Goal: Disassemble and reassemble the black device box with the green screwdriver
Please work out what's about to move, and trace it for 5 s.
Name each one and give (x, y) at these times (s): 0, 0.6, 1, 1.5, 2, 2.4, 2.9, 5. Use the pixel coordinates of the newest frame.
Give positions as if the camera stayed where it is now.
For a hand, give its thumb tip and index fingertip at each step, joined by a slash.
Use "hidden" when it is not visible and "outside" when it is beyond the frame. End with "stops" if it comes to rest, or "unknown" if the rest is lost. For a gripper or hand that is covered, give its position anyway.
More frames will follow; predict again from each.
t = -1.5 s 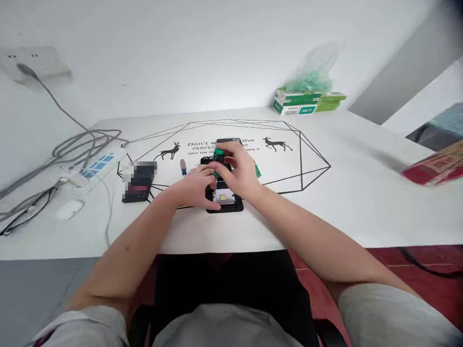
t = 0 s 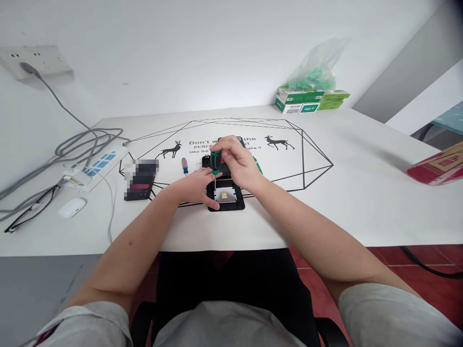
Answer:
left hand: (220, 209)/(226, 170) (220, 208)/(226, 175) (219, 209)/(223, 175) (220, 208)/(226, 175) (220, 209)/(223, 176) (219, 208)/(226, 177) (220, 209)/(223, 178) (212, 187)/(211, 190)
right hand: (224, 149)/(210, 152) (215, 156)/(215, 146) (225, 153)/(207, 152) (210, 163)/(219, 150) (229, 152)/(212, 149) (208, 165)/(221, 148) (226, 155)/(210, 147) (213, 159)/(224, 143)

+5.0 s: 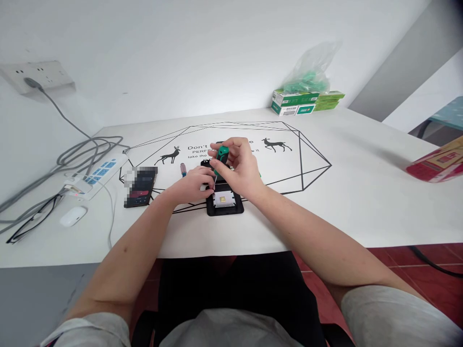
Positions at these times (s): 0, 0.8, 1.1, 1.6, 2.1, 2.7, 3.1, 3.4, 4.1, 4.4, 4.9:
green and black screwdriver: (220, 164) (214, 176) (212, 179) stops
left hand: (212, 191)/(211, 194) (209, 190)/(215, 181) (213, 207)/(220, 194) (213, 207)/(218, 195) (213, 208)/(219, 195) (213, 208)/(216, 196) (214, 208)/(218, 194) (213, 208)/(217, 193) (214, 208)/(218, 195) (213, 207)/(217, 193) (212, 207)/(217, 207)
right hand: (211, 163)/(222, 147) (206, 177)/(208, 155) (203, 181)/(202, 166) (211, 175)/(202, 171) (217, 164)/(201, 170) (209, 176)/(205, 165) (220, 167)/(200, 171) (203, 181)/(210, 165) (221, 166)/(207, 169) (205, 178)/(214, 161) (221, 166)/(205, 169)

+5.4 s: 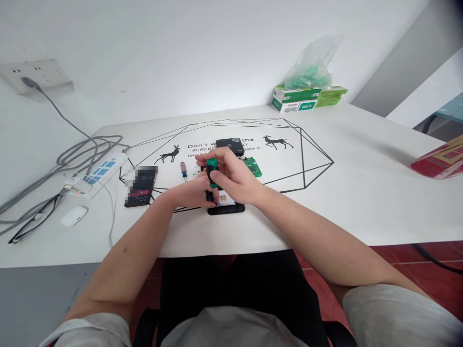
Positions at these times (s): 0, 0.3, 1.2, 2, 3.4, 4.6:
green and black screwdriver: (213, 174) (213, 177) (220, 159) (231, 165) stops
left hand: (213, 206)/(218, 206) (213, 205)/(217, 206) (212, 192)/(211, 193) (211, 180)/(212, 176) (219, 210)/(216, 198) (220, 210)/(216, 197)
right hand: (211, 174)/(204, 161) (224, 163)/(206, 167) (215, 159)/(216, 141) (221, 162)/(217, 151) (236, 155)/(226, 155) (236, 158)/(227, 158)

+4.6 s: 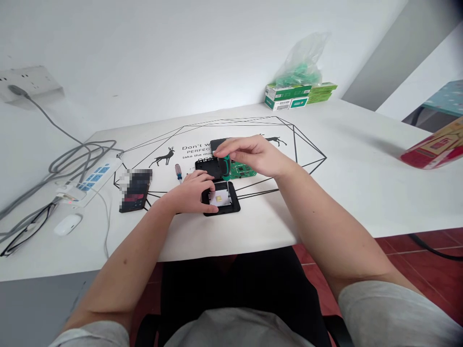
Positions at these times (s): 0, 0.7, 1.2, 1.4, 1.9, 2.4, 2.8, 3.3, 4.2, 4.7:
green and black screwdriver: (225, 169) (226, 170) (227, 167) (226, 166) (223, 166) (225, 165) (221, 168) (225, 154) (267, 168) (265, 162)
left hand: (216, 211)/(212, 198) (216, 212)/(212, 199) (216, 212)/(212, 199) (217, 211)/(212, 199) (216, 211)/(212, 198) (216, 212)/(212, 199) (217, 211)/(212, 199) (218, 198)/(215, 192) (185, 168)/(192, 166) (211, 201)/(212, 183)
right hand: (228, 158)/(219, 159) (226, 162)/(216, 159) (221, 170)/(234, 154) (220, 162)/(220, 153) (226, 154)/(217, 158) (225, 165)/(225, 148) (227, 162)/(214, 156) (221, 152)/(230, 135) (255, 157)/(259, 153) (217, 207)/(218, 201)

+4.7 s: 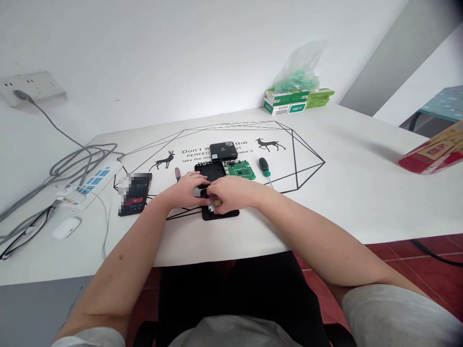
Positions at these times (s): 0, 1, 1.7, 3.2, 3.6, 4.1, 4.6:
silver metal plate with yellow pad: (217, 204) (246, 195) hidden hidden (244, 196) (244, 188) (218, 206)
green circuit board: (240, 170) (233, 173) (208, 178) (212, 177) stops
left hand: (210, 205)/(211, 186) (206, 192)/(203, 174) (206, 191)/(197, 161) (206, 191)/(201, 164) (210, 209)/(211, 175) (210, 210)/(211, 176) (209, 214)/(214, 178)
right hand: (216, 211)/(217, 205) (244, 180)/(242, 185) (216, 183)/(213, 186) (214, 183)/(221, 173) (251, 207)/(247, 193) (254, 196)/(245, 185) (223, 214)/(223, 207)

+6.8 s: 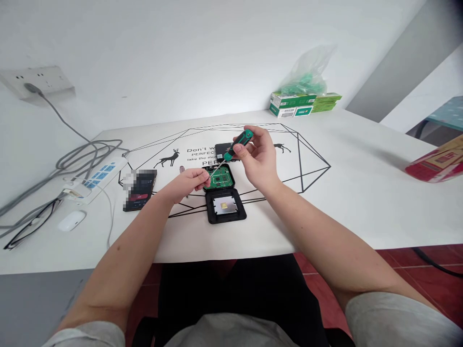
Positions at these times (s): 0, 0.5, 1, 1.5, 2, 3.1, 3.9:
green and black screwdriver: (234, 149) (237, 147) (224, 162) (214, 172) stops
left hand: (213, 173)/(207, 185) (210, 170)/(205, 182) (214, 197)/(213, 197) (211, 199)/(217, 204) (211, 200)/(214, 203) (210, 193)/(211, 197) (185, 173)/(190, 175)
right hand: (234, 145)/(241, 126) (237, 144)/(246, 125) (222, 166)/(220, 139) (215, 173)/(206, 154) (209, 178)/(204, 158) (220, 169)/(210, 158) (217, 168)/(210, 158)

